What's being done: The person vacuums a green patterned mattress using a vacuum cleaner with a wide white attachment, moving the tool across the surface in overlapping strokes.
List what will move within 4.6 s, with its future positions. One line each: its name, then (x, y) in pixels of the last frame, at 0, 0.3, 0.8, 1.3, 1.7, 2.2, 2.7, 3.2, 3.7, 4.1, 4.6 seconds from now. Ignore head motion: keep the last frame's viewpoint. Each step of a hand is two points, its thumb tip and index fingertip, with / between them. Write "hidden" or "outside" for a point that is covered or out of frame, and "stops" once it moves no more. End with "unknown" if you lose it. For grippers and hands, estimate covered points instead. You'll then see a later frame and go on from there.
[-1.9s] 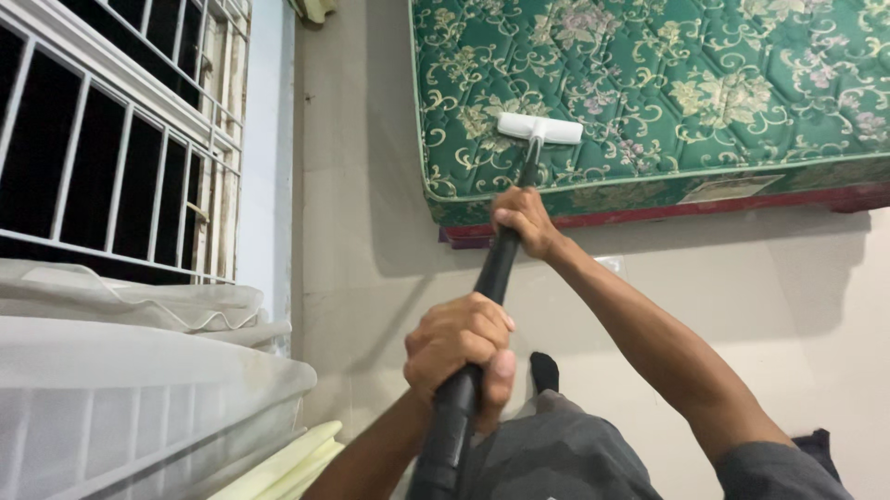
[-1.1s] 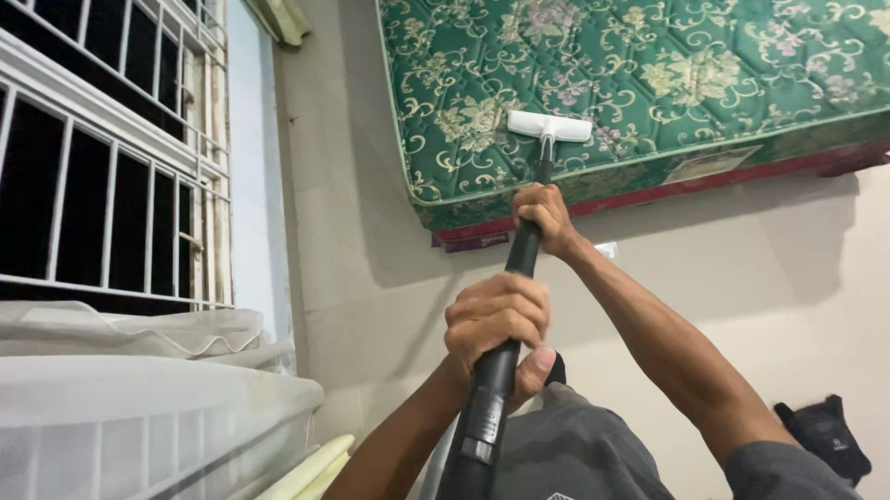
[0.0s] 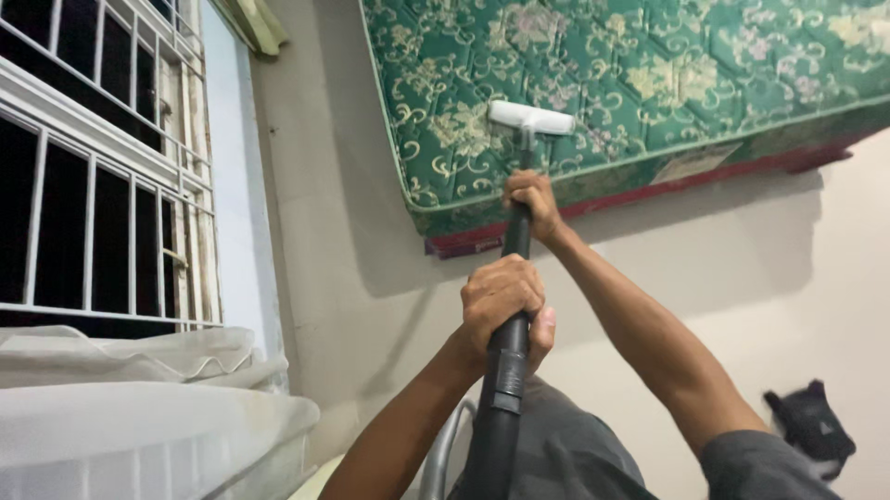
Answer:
black vacuum wand with wide white nozzle: (517, 233) (498, 181) (556, 172) (490, 185) (543, 181) (456, 166) (497, 174) (445, 183) (463, 190) (472, 196) (378, 203)
left hand: (545, 307)/(530, 317) (536, 243)/(513, 239) (584, 257)/(568, 236) (522, 251)/(502, 246) (546, 228)/(529, 226) (477, 215)/(459, 218) (489, 218)/(473, 213) (446, 234)/(428, 234) (455, 247)/(435, 245) (456, 241)/(437, 240) (363, 249)/(345, 257)
right hand: (519, 194)/(514, 203) (490, 167)/(495, 162) (541, 165)/(549, 159) (481, 184)/(485, 172) (541, 171)/(546, 169) (451, 157)/(457, 156) (497, 172)/(502, 164) (445, 178)/(453, 168) (471, 180)/(475, 173) (481, 187)/(484, 180) (392, 191)/(393, 185)

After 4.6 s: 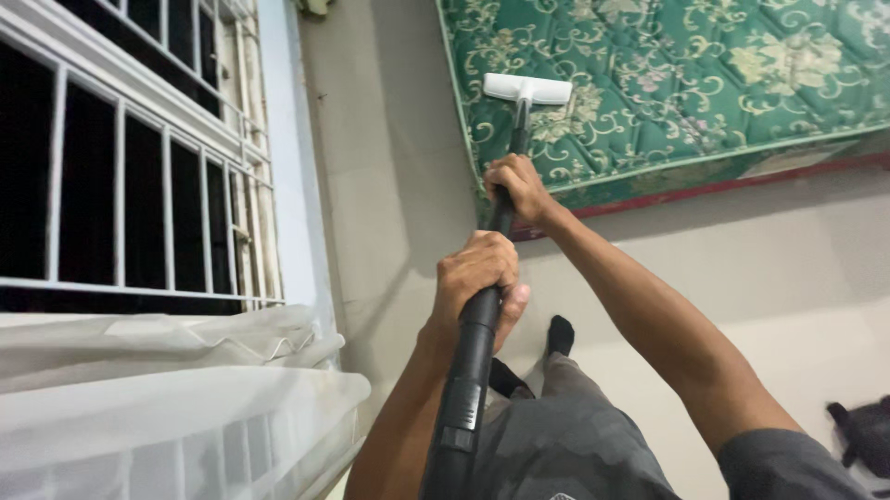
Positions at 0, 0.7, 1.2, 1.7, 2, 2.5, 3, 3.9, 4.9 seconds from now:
black vacuum wand with wide white nozzle: (501, 214) (592, 224) (514, 223) (562, 230) (546, 224) (548, 216) (593, 221) (602, 222) (532, 234)
left hand: (526, 285)/(504, 292) (610, 304)/(587, 301) (531, 294)/(509, 304) (580, 317)/(558, 317) (569, 308)/(548, 310) (571, 298)/(550, 300) (607, 298)/(585, 295) (618, 299)/(597, 296) (553, 318)/(535, 324)
right hand: (491, 191)/(494, 185) (590, 188)/(589, 198) (505, 200)/(506, 187) (559, 185)/(557, 204) (536, 187)/(537, 190) (535, 195)/(536, 180) (584, 198)/(587, 184) (591, 202)/(592, 191) (517, 204)/(517, 194)

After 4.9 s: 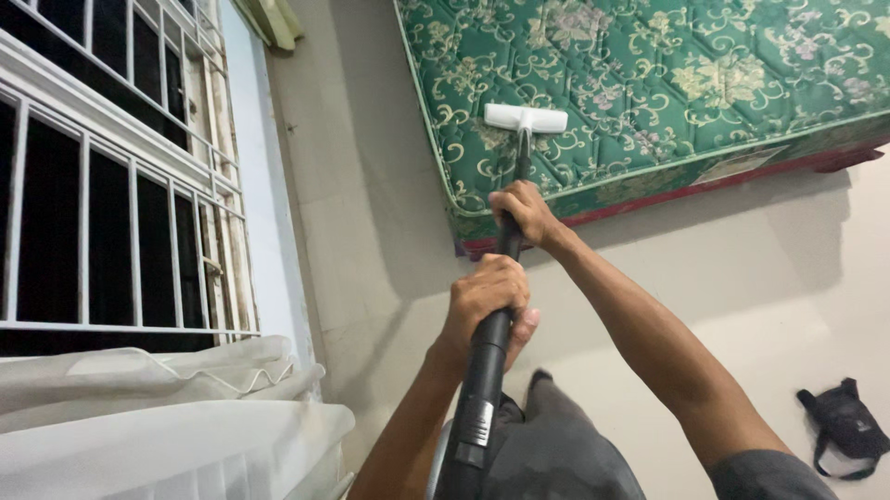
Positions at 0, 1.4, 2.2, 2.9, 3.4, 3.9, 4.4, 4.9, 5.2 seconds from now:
black vacuum wand with wide white nozzle: (509, 237) (603, 319) (529, 358) (580, 379) (537, 408) (593, 398) (518, 468) (620, 449) (654, 415)
left hand: (533, 309)/(517, 316) (652, 434)/(628, 435) (591, 477)/(571, 485) outside outside outside outside outside outside
right hand: (493, 212)/(493, 204) (580, 269)/(580, 271) (498, 310)/(498, 298) (553, 301)/(556, 320) (499, 340)/(500, 337) (565, 318)/(568, 334) (483, 385)/(489, 381) (590, 365)/(593, 365) (622, 336)/(624, 332)

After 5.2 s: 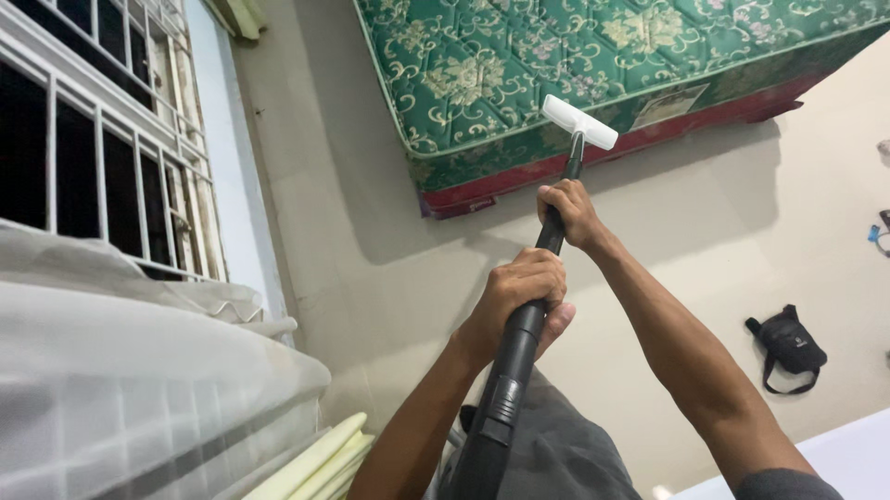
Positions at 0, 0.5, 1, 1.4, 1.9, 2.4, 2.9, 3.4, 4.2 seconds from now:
black vacuum wand with wide white nozzle: (551, 232) (494, 154) (487, 113) (564, 95) (467, 80) (514, 88) (575, 92) (460, 74) (502, 23)
left hand: (569, 306)/(549, 310) (515, 182)/(503, 187) (518, 116)/(505, 125) (585, 99)/(571, 102) (498, 82)/(486, 88) (537, 79)/(523, 89) (596, 100)/(579, 96) (492, 78)/(479, 82) (505, 13)/(492, 12)
right hand: (539, 204)/(540, 199) (485, 145)/(482, 142) (464, 109)/(468, 118) (551, 82)/(555, 115) (448, 88)/(445, 85) (496, 78)/(507, 103) (575, 82)/(571, 109) (442, 68)/(445, 86) (500, 26)/(503, 53)

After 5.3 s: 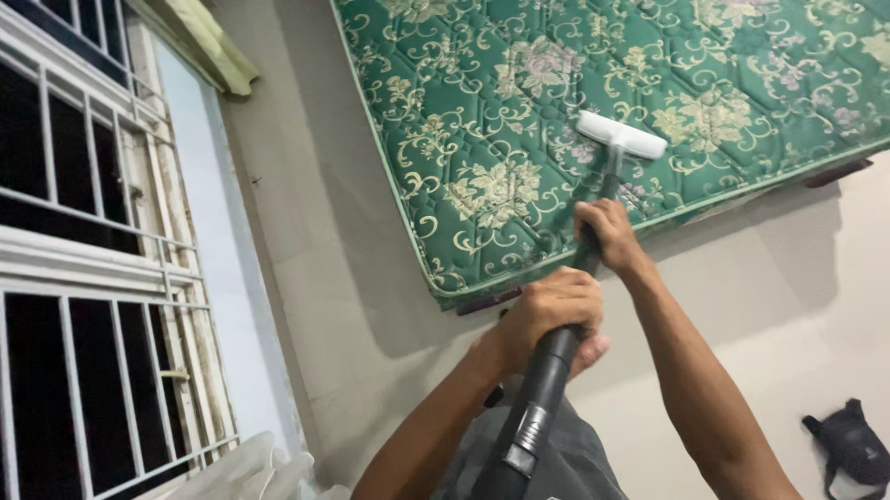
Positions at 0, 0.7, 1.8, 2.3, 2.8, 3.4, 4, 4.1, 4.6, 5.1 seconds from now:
black vacuum wand with wide white nozzle: (587, 254) (532, 229) (497, 224) (546, 173) (441, 136) (463, 181) (361, 147) (329, 142) (337, 161) (394, 167)
left hand: (599, 341)/(581, 334) (559, 315)/(539, 312) (521, 290)/(502, 296) (542, 218)/(524, 214) (429, 164)/(410, 168) (411, 207)/(397, 206) (306, 180)/(291, 183) (279, 178)/(262, 183) (251, 187)/(247, 194) (316, 208)/(299, 203)
right hand: (578, 219)/(578, 221) (526, 192)/(522, 204) (488, 182)/(499, 205) (548, 156)/(549, 161) (450, 124)/(451, 118) (495, 151)/(496, 175) (392, 129)/(394, 131) (358, 127)/(360, 128) (374, 132)/(390, 164) (445, 142)/(443, 168)

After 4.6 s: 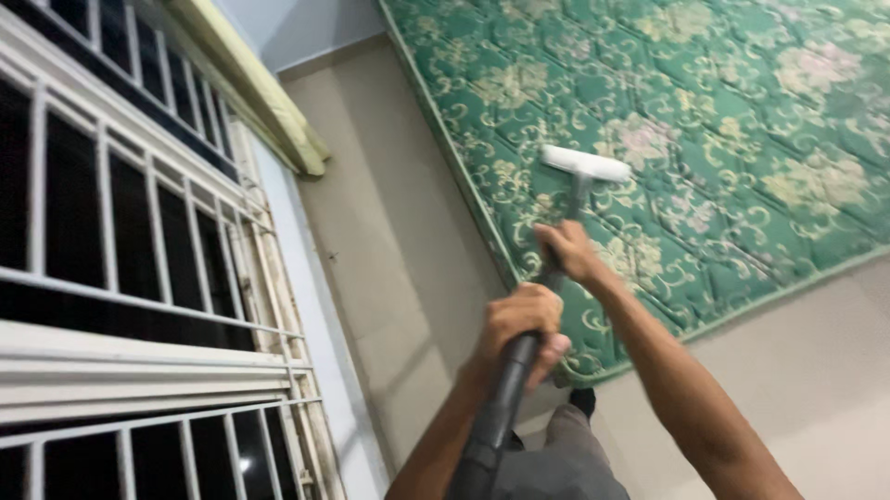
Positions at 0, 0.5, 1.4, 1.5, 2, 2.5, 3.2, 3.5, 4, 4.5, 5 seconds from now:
black vacuum wand with wide white nozzle: (551, 272) (600, 272) (545, 214) (548, 216) (476, 188) (568, 172) (576, 133) (517, 102) (443, 65) (511, 115) (431, 67)
left hand: (563, 334)/(547, 338) (607, 344)/(586, 340) (543, 252)/(526, 255) (544, 254)/(527, 254) (486, 216)/(471, 222) (566, 197)/(548, 194) (547, 120)/(534, 120) (477, 76)/(466, 77) (406, 39)/(394, 45) (461, 95)/(451, 91) (401, 56)/(386, 55)
right hand: (541, 228)/(550, 256) (607, 232)/(600, 255) (546, 199)/(548, 200) (556, 188)/(554, 215) (473, 179)/(472, 168) (573, 165)/(572, 169) (598, 132)/(592, 157) (548, 109)/(541, 132) (469, 63)/(471, 96) (548, 127)/(542, 139) (455, 61)/(451, 92)

